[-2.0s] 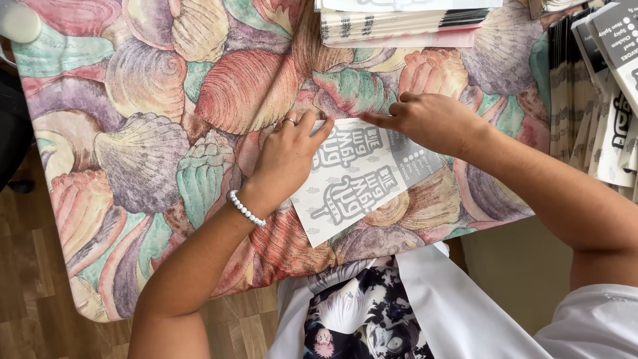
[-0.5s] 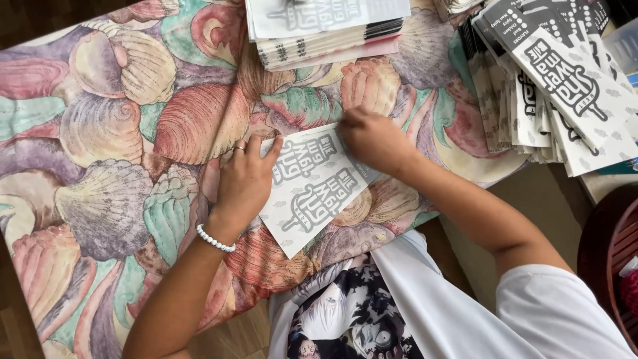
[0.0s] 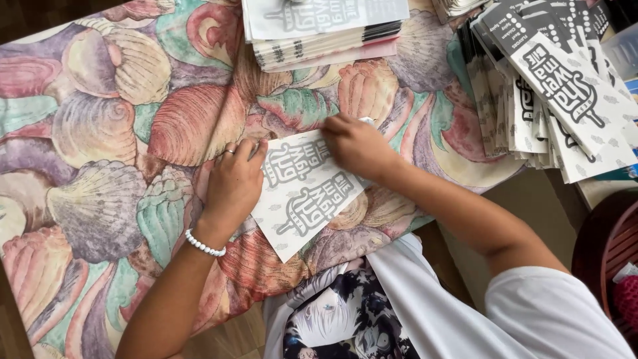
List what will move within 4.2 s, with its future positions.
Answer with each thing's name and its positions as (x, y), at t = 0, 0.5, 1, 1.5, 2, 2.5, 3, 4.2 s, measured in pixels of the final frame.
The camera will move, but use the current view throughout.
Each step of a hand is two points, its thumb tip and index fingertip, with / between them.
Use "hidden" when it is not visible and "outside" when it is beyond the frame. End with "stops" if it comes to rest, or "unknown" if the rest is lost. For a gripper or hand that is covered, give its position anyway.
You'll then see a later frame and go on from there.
printed shawarma paper wrapper: (307, 186) (311, 185) (310, 186) (320, 95) (284, 115) (319, 154) (319, 140) (323, 150)
left hand: (255, 169)/(265, 148) (259, 167)/(271, 148) (310, 168)/(299, 135) (295, 127)/(288, 107) (265, 172)/(255, 141) (253, 166)/(248, 157) (258, 164)/(260, 161) (281, 201)/(286, 198)
right hand: (330, 138)/(327, 141) (296, 154)/(287, 150) (355, 136)/(354, 134) (357, 111)/(416, 49) (330, 92)/(344, 97) (290, 140)/(294, 123) (303, 202)/(300, 198) (301, 189)/(303, 187)

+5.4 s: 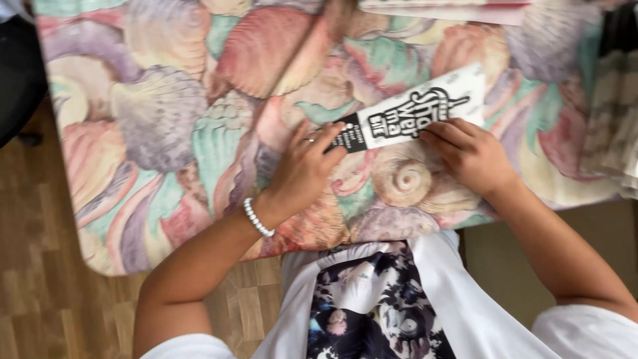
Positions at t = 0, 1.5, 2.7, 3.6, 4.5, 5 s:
printed shawarma paper wrapper: (407, 115) (418, 113) (424, 106) (411, 110) (404, 114) (421, 118)
left hand: (331, 159)/(343, 155) (327, 160)/(362, 150) (334, 160)/(359, 146) (341, 167)/(360, 146) (334, 156)/(349, 142) (362, 119)/(357, 111)
right hand: (437, 142)/(425, 136) (457, 131)/(454, 131) (361, 122)/(358, 121) (445, 134)/(441, 131) (448, 92)/(436, 82) (415, 96)/(421, 68)

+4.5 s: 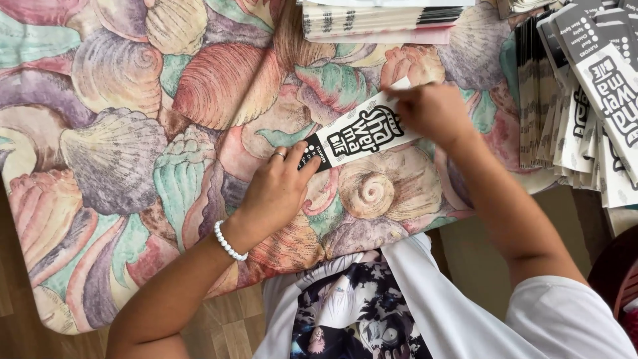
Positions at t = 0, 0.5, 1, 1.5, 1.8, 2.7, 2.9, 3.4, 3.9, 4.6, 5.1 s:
printed shawarma paper wrapper: (361, 135) (371, 135) (349, 138) (423, 165) (477, 173) (629, 102) stops
left hand: (303, 179)/(315, 164) (325, 141)/(319, 134) (278, 148)/(285, 143) (348, 159)/(325, 167) (352, 131)/(339, 134) outside outside outside outside outside outside
right hand: (399, 109)/(388, 101) (370, 115)/(372, 90) (443, 124)/(458, 97) (409, 154)/(423, 161) (506, 155)/(504, 151) outside outside outside outside outside outside

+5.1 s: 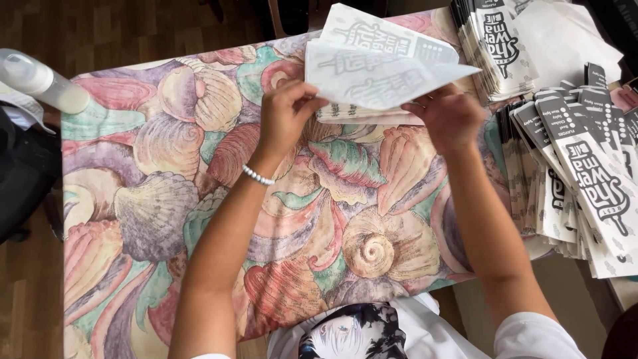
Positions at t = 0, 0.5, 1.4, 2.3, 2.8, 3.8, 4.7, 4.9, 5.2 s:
printed shawarma paper wrapper: (379, 76) (349, 138) (346, 154) (345, 143) (350, 142) (350, 145) (337, 148) (332, 157) (357, 231)
left hand: (327, 98)/(323, 99) (294, 166)/(284, 169) (297, 150)/(292, 148) (302, 160)/(295, 142) (297, 157)/(298, 149) (301, 156)/(300, 150) (299, 161)/(298, 151) (300, 171)/(299, 167) (306, 238)/(302, 215)
right hand: (450, 98)/(425, 71) (394, 123)/(399, 114) (384, 137)/(391, 127) (395, 137)/(407, 102) (394, 137)/(407, 101) (384, 140)/(392, 114) (354, 117)/(355, 108) (354, 120)/(354, 118) (349, 175)/(350, 171)

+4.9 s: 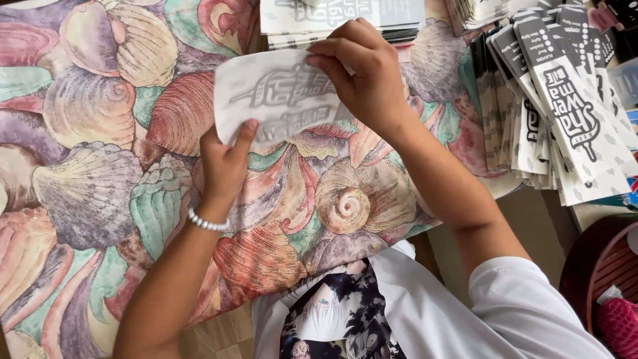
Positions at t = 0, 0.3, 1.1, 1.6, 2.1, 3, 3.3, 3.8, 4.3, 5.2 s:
printed shawarma paper wrapper: (285, 96) (321, 181) (317, 171) (314, 171) (315, 170) (319, 172) (319, 170) (317, 169) (322, 171) (326, 168)
left hand: (256, 127)/(256, 122) (273, 203)/(266, 177) (258, 126)/(261, 122) (254, 126)/(257, 121) (254, 128)/(257, 124) (255, 128)/(262, 129) (257, 127)/(259, 132) (248, 133)/(255, 129) (265, 139)/(278, 124) (271, 146)/(282, 124)
right hand: (313, 55)/(313, 52) (314, 126)/(315, 121) (304, 122)/(304, 119) (310, 118)/(310, 116) (316, 118)/(314, 118) (329, 118)/(297, 121) (323, 122)/(287, 121) (317, 122)/(281, 120) (315, 128)/(292, 128) (365, 105)/(357, 113)

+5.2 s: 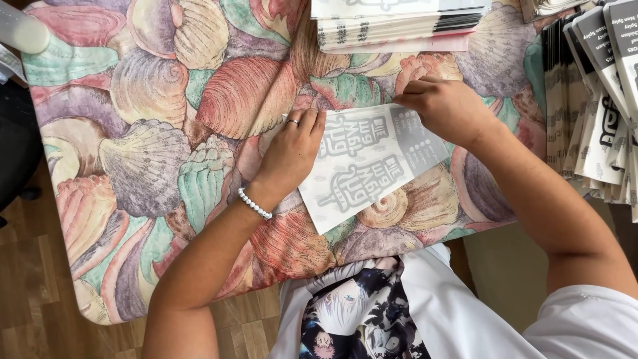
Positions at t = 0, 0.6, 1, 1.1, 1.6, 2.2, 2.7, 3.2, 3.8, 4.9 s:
printed shawarma paper wrapper: (364, 160) (363, 159) (363, 160) (363, 160) (364, 162) (364, 162) (365, 164) (362, 160) (359, 162) (378, 149)
left hand: (311, 134)/(323, 112) (316, 117)/(320, 116) (318, 118)/(320, 115) (318, 122)/(324, 112) (319, 130)/(338, 109) (320, 132)/(343, 113) (322, 132)/(341, 115) (321, 129)/(336, 113) (311, 135)/(326, 115) (374, 117)/(369, 109)
right hand: (411, 96)/(402, 104) (410, 100)/(403, 104) (411, 104)/(402, 103) (411, 107)/(398, 103) (407, 115)/(389, 110) (411, 112)/(379, 110) (419, 117)/(423, 119) (369, 122)/(365, 121) (362, 125)/(356, 125) (449, 106)/(491, 66)

